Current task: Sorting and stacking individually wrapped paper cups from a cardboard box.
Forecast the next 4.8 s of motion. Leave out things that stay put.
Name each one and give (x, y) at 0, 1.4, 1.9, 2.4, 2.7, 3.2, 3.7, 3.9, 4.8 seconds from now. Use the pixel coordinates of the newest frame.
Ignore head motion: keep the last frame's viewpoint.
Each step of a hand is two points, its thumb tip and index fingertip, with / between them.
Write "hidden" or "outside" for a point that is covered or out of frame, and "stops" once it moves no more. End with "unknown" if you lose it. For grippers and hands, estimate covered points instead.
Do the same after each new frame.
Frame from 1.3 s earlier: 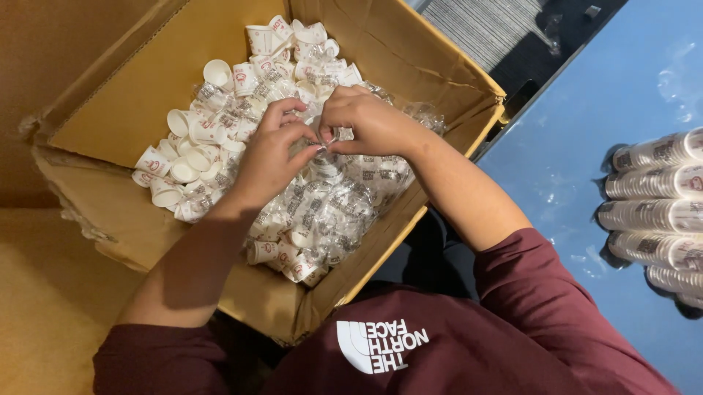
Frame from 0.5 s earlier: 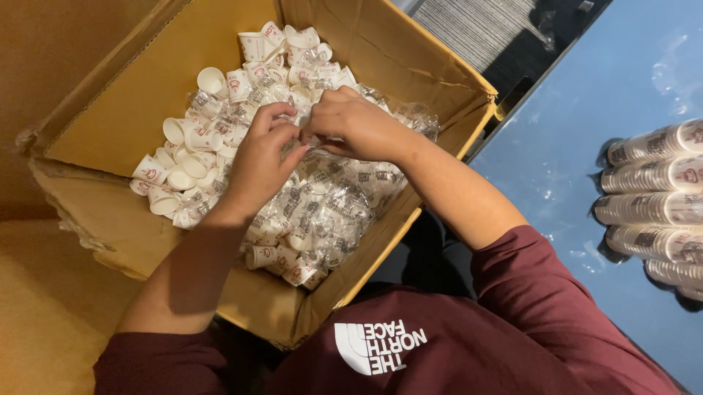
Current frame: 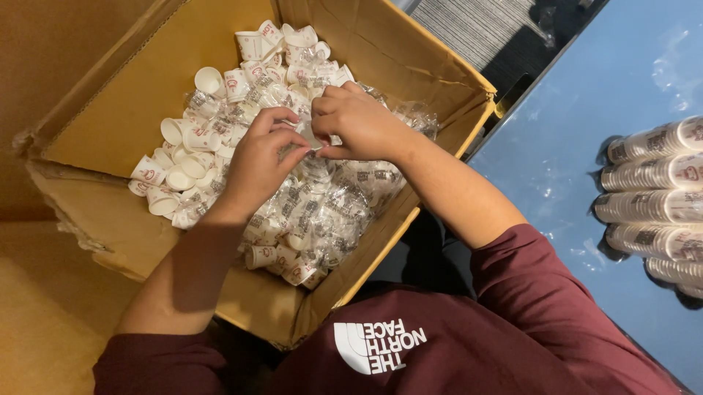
plastic-wrapped sleeve of paper cups: (312, 162) (312, 152) (310, 158) (319, 176) (295, 152) (295, 142) (289, 171) (290, 163) (307, 183)
left hand: (306, 152)/(302, 145) (317, 158)/(300, 110) (307, 150)/(297, 137) (286, 139)/(282, 133) (296, 144)/(271, 112) (301, 150)/(268, 93) (306, 162)/(292, 114) (303, 154)/(284, 116) (273, 135)/(288, 124)
right hand: (321, 162)/(330, 144) (318, 135)/(321, 125) (312, 130)/(316, 112) (300, 156)/(292, 129) (306, 155)/(303, 141) (311, 137)/(309, 127) (310, 148)/(305, 131) (306, 138)/(302, 123) (307, 179)/(276, 129)

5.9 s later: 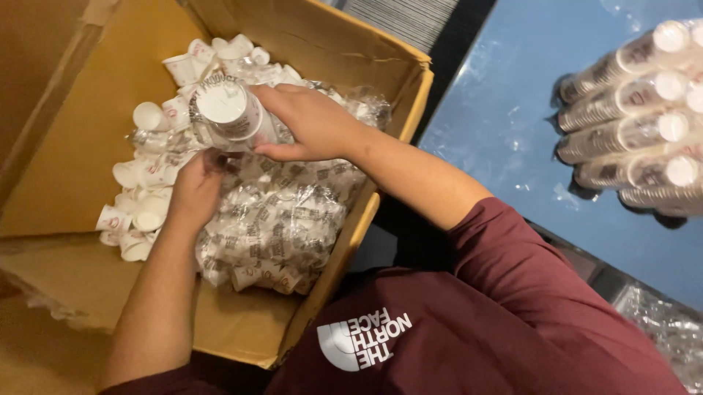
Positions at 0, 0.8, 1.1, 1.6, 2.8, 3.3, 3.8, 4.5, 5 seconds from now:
plastic-wrapped sleeve of paper cups: (234, 113) (606, 207) outside hidden hidden hidden hidden hidden hidden
unwrapped stack of white paper cups: hidden hidden hidden hidden hidden hidden (237, 138) (218, 135) (226, 138)
left hand: (225, 172)/(235, 159) (224, 156)/(235, 151) (216, 133)/(225, 135) (202, 140)/(209, 140) (222, 134)/(215, 116) (216, 150)/(208, 132) (247, 161)/(207, 101) (225, 148)/(210, 104) (234, 158)/(218, 119)
right hand: (261, 150)/(251, 92) (606, 177)/(667, 167) outside unknown

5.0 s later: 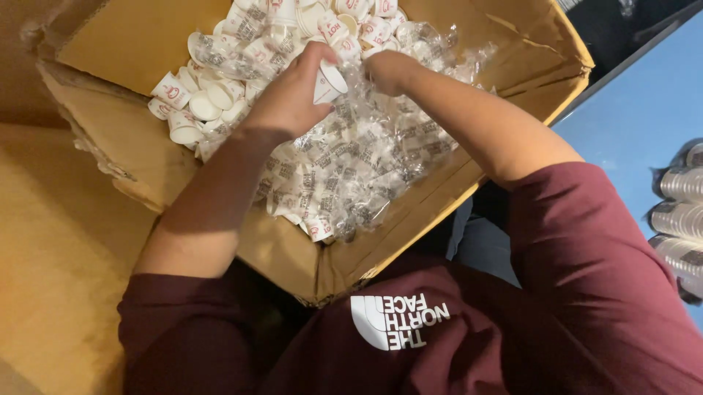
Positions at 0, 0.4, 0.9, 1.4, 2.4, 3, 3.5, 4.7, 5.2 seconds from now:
unwrapped stack of white paper cups: (328, 83) (324, 73) (303, 45) (302, 48) (317, 70) (331, 91) (311, 79) (313, 81) (316, 71)
left hand: (328, 106)/(329, 60) (332, 94)/(322, 22) (325, 62)/(315, 23) (330, 54)/(314, 18) (330, 88)/(315, 35) (341, 106)/(333, 73) (328, 88)/(307, 39) (326, 96)/(318, 59) (333, 91)/(315, 55)
right hand: (379, 80)/(371, 74) (355, 29)/(358, 19) (342, 118)/(334, 124) (368, 92)/(369, 85) (337, 88)/(328, 78) (365, 84)/(358, 80) (330, 74)/(321, 65) (390, 109)/(362, 93) (341, 57)/(341, 69)

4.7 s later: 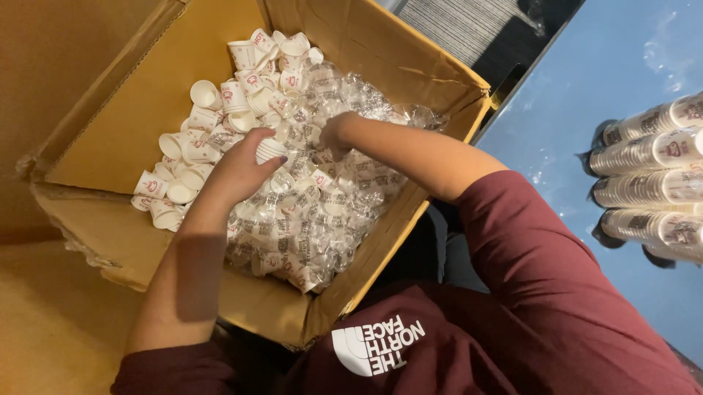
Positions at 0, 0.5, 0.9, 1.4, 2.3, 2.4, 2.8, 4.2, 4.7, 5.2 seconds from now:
unwrapped stack of white paper cups: (269, 151) (271, 142) (274, 144) (267, 150) (257, 126) (255, 127) (255, 127) (254, 125) (248, 129) (250, 130)
bunch of clear printed plastic wrappers: (304, 224) (304, 224) (304, 224) (304, 224) (308, 222) (329, 199) (358, 156) (365, 116) stops
left hand: (283, 161)/(271, 132) (288, 156)/(268, 129) (287, 158)/(264, 138) (285, 157)/(269, 138) (273, 132)/(249, 107) (271, 134)/(249, 109) (271, 132)/(250, 115) (268, 135)/(248, 114) (260, 135)/(237, 119) (264, 140)/(251, 127)
right hand: (348, 158)/(321, 149) (290, 126)/(293, 136) (284, 138)/(287, 142) (303, 126)/(302, 99) (316, 237)/(270, 234) (312, 205)/(310, 202) (336, 105)/(338, 103) (280, 112)/(277, 111) (298, 167)/(290, 163) (260, 129)/(260, 122)

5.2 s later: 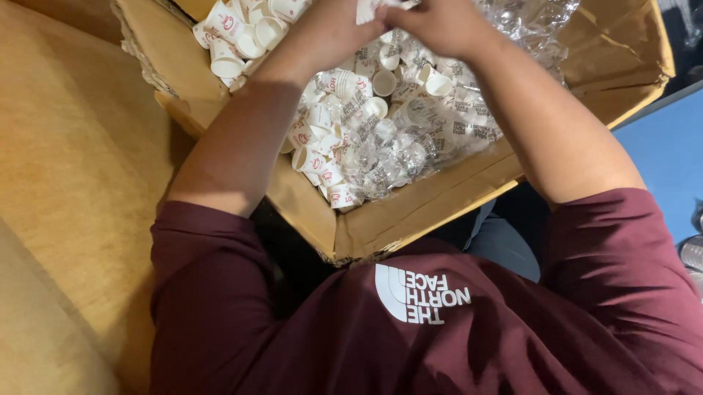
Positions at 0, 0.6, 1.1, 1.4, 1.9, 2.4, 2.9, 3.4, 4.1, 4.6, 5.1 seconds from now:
unwrapped stack of white paper cups: (371, 9) (380, 6) (370, 26) (363, 30) (369, 28) (376, 42) (361, 11) (365, 23) (358, 36) (358, 33) (360, 6)
left hand: (383, 30)/(372, 6) (391, 26)/outside (381, 49)/outside (376, 48)/outside (380, 47)/(373, 2) (383, 63)/(384, 11) (371, 33)/outside (372, 47)/outside (363, 62)/(369, 6) (364, 58)/outside (366, 33)/outside
right hand: (383, 13)/(383, 4) (368, 102)/(351, 83) (372, 97)/(368, 83) outside (395, 42)/(386, 38) (389, 95)/(384, 85) outside (399, 15)/(391, 10) (384, 53)/(375, 44) (408, 3)/outside (390, 10)/outside

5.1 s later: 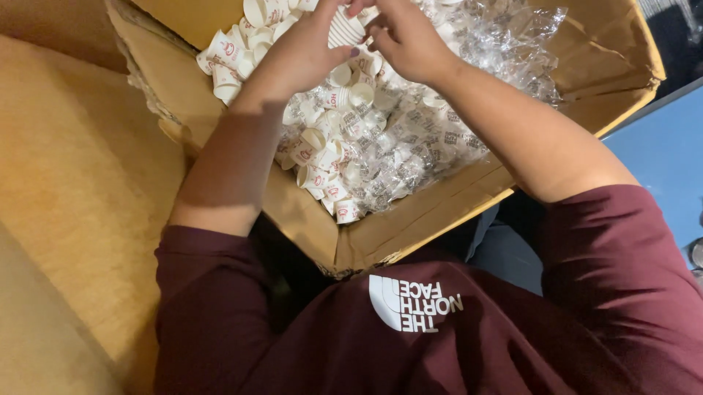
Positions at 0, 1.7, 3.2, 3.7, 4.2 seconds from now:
unwrapped stack of white paper cups: (345, 30) (344, 22) (340, 32) (337, 73) (346, 76)
left hand: (353, 54)/outside (359, 44)/(347, 7) (344, 61)/(327, 8) (333, 101)/(350, 53) (349, 106)/(358, 49)

